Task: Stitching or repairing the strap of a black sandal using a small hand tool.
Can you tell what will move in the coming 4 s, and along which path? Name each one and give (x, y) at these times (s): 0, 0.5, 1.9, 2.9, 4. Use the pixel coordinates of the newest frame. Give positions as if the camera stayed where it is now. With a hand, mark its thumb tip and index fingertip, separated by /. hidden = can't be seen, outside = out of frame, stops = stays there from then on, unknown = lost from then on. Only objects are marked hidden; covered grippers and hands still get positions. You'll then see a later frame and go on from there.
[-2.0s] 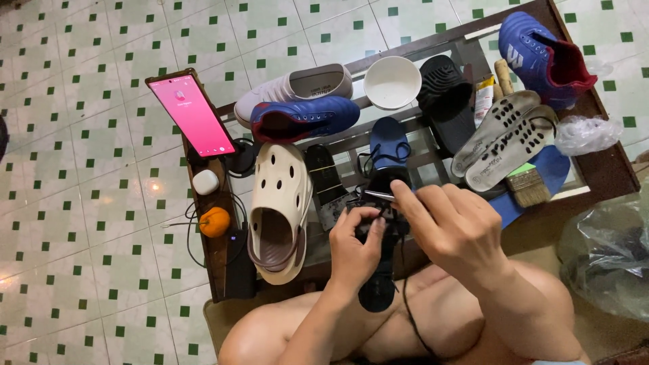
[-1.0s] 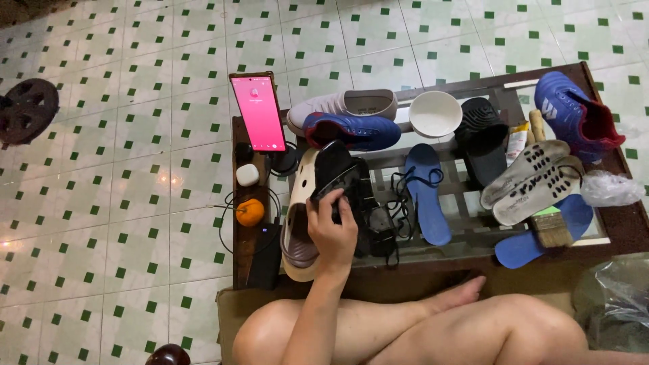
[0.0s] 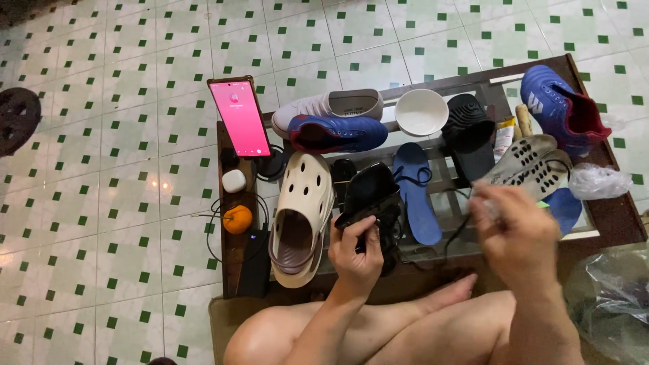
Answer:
black sandal: (373, 215) (382, 220) (381, 218) (388, 234) (392, 241)
metal tweezers: (489, 208) (418, 231) (404, 246) (401, 250) (415, 258)
black lace: (454, 235) (462, 202) (460, 202) (460, 199) (456, 195)
left hand: (371, 223)/(371, 219) (381, 228)/(384, 222) (378, 226)/(366, 210) (383, 238)/(375, 216) (391, 235)/(381, 230)
right hand: (468, 209)/(472, 189) (396, 228)/(392, 234) (398, 246)/(394, 254) (399, 225)/(400, 222) (411, 233)/(402, 229)

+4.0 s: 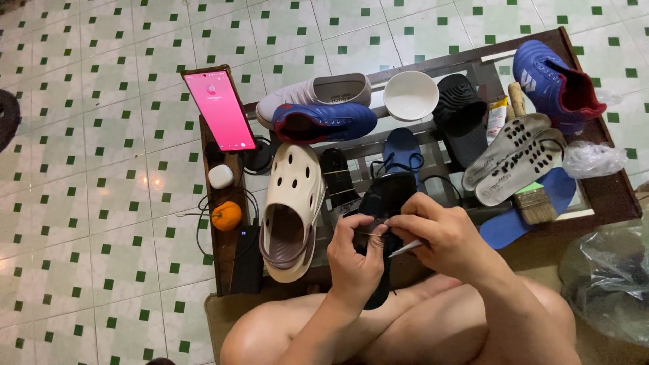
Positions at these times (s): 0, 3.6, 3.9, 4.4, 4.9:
black sandal: (382, 233) (267, 222) (385, 240) (392, 243) (395, 237)
metal tweezers: (406, 248) hidden hidden hidden (435, 216)
left hand: (380, 226)/(370, 222) (255, 242)/(256, 238) (370, 247)/(374, 247) (378, 247)/(383, 250) (378, 243)/(371, 250)

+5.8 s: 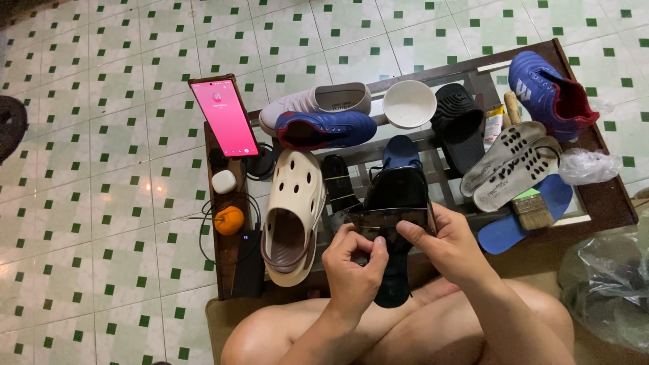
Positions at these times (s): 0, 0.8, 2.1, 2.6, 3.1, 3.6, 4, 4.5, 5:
black sandal: (392, 235) (385, 236) (388, 240) (395, 244) (393, 249) (388, 248) stops
metal tweezers: (432, 219) (433, 210) (440, 217) (415, 243) (401, 251) (402, 266) (405, 273) (432, 277) (408, 243)
left hand: (380, 239)/(373, 259) (371, 236)/(344, 223) (375, 236)/(350, 206) (384, 240)/(363, 207) (384, 242)/(362, 209) (377, 238)/(361, 214) (378, 236)/(362, 218) (384, 239)/(369, 234) (377, 231)/(367, 229)
right hand: (401, 225)/(401, 223) (434, 220)/(424, 205) (419, 216)/(450, 230) (404, 234)/(402, 217) (401, 231)/(397, 225) (398, 234)/(399, 233) (396, 244)/(394, 242) (402, 257)/(401, 244) (425, 252)/(417, 227)

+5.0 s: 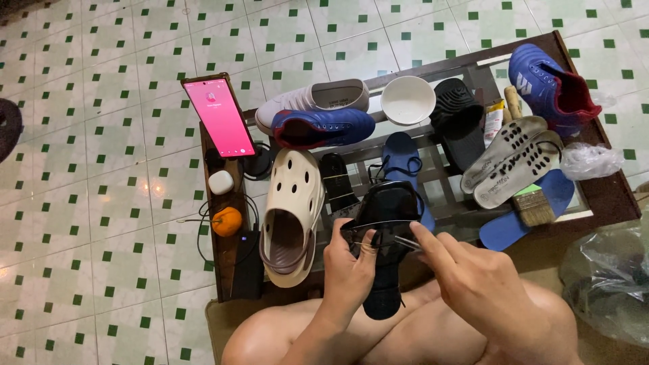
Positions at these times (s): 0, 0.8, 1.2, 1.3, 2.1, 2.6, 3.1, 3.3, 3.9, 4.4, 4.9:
metal tweezers: (408, 242) (394, 233) (391, 223) (391, 223) (393, 233) (415, 215) (406, 229) (404, 229) (405, 223) (409, 226) (399, 233)
black lace: (383, 233) (380, 233) (378, 221) (378, 220) (377, 232) (383, 227) (383, 222) (381, 222) (384, 222) (385, 220) (382, 228)
right hand: (425, 251)/(416, 226) (427, 240)/(408, 232) (423, 226)/(407, 218) (422, 226)/(407, 218) (413, 248)/(412, 237) (430, 231)/(428, 225) (423, 243)/(424, 235) (419, 244)/(422, 237) (423, 235)/(425, 234) (427, 240)/(433, 238) (413, 243)/(419, 238)

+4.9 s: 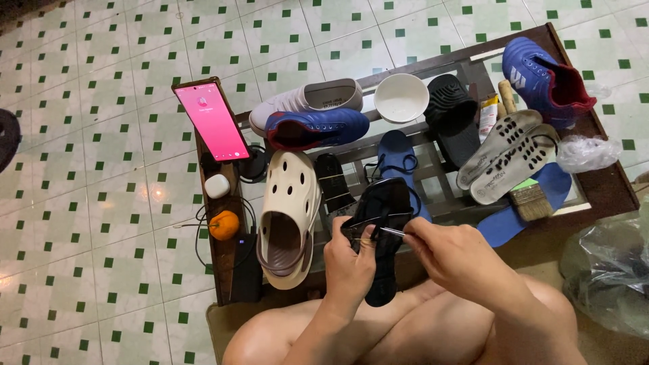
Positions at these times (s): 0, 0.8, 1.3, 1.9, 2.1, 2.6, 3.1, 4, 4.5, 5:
black sandal: (383, 241) (390, 244) (381, 237) (381, 238) (384, 238) (391, 247) (385, 249) (380, 245) (384, 248) (378, 262)
metal tweezers: (394, 232) (418, 183) (400, 226) (394, 219) (409, 199) (492, 137) (427, 209) (416, 200) (638, 116) (618, 100)
black lace: (377, 227) (389, 205) (375, 215) (374, 217) (380, 200) (448, 164) (393, 215) (382, 213) (513, 163) (498, 160)
left hand: (373, 227)/(360, 225) (372, 218)/(369, 227) (368, 219)/(360, 219) (368, 221)/(358, 221) (368, 220)/(363, 226) (383, 225)/(375, 226) (374, 219)/(371, 225) (370, 222)/(366, 222) (377, 224)/(370, 226) (375, 236)/(364, 241)
right hand: (409, 242)/(414, 236) (437, 191)/(436, 186) (417, 239)/(423, 235) (412, 225)/(421, 234) (426, 214)/(421, 214) (498, 155)/(498, 152) (461, 218)/(445, 211) (457, 208)/(434, 201) (633, 139)/(631, 140) (623, 123)/(626, 111)

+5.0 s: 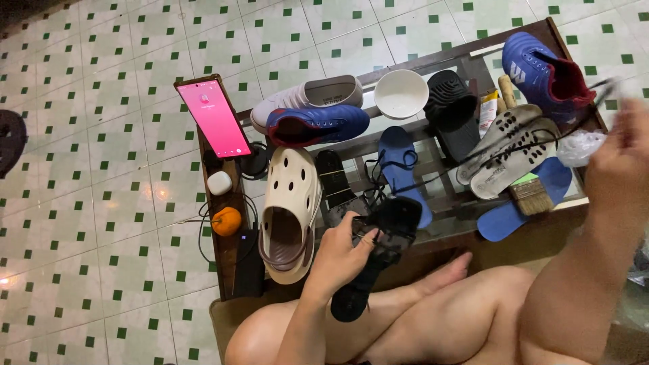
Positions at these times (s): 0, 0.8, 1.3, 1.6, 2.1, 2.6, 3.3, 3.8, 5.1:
black sandal: (377, 255) (382, 243) (389, 255) (394, 257) (391, 234) (360, 213) (348, 216) (355, 222) (389, 219)
metal tweezers: (616, 91) (468, 166) (388, 206) (401, 207) (411, 225) (437, 339) hidden hidden (423, 187)
black lace: (497, 154) (500, 164) (481, 183) (481, 182) (486, 175) (380, 293) (373, 291) (395, 233) hidden
left hand: (374, 230)/(363, 235) (375, 218)/(368, 220) (383, 226)/(380, 224) (388, 231)/(386, 226) (380, 219)/(371, 212) (340, 213)/(332, 194) (322, 211)/(322, 205) (339, 220)/(327, 199) (366, 230)/(364, 246)
right hand: (620, 115)/(624, 102) (417, 213)/(409, 209) (384, 211)/(385, 217) (390, 206)/(396, 213) (415, 210)/(413, 215) (403, 338)/(434, 335) (454, 316)/(453, 313) (504, 256)/(475, 234) (392, 205)/(400, 201)

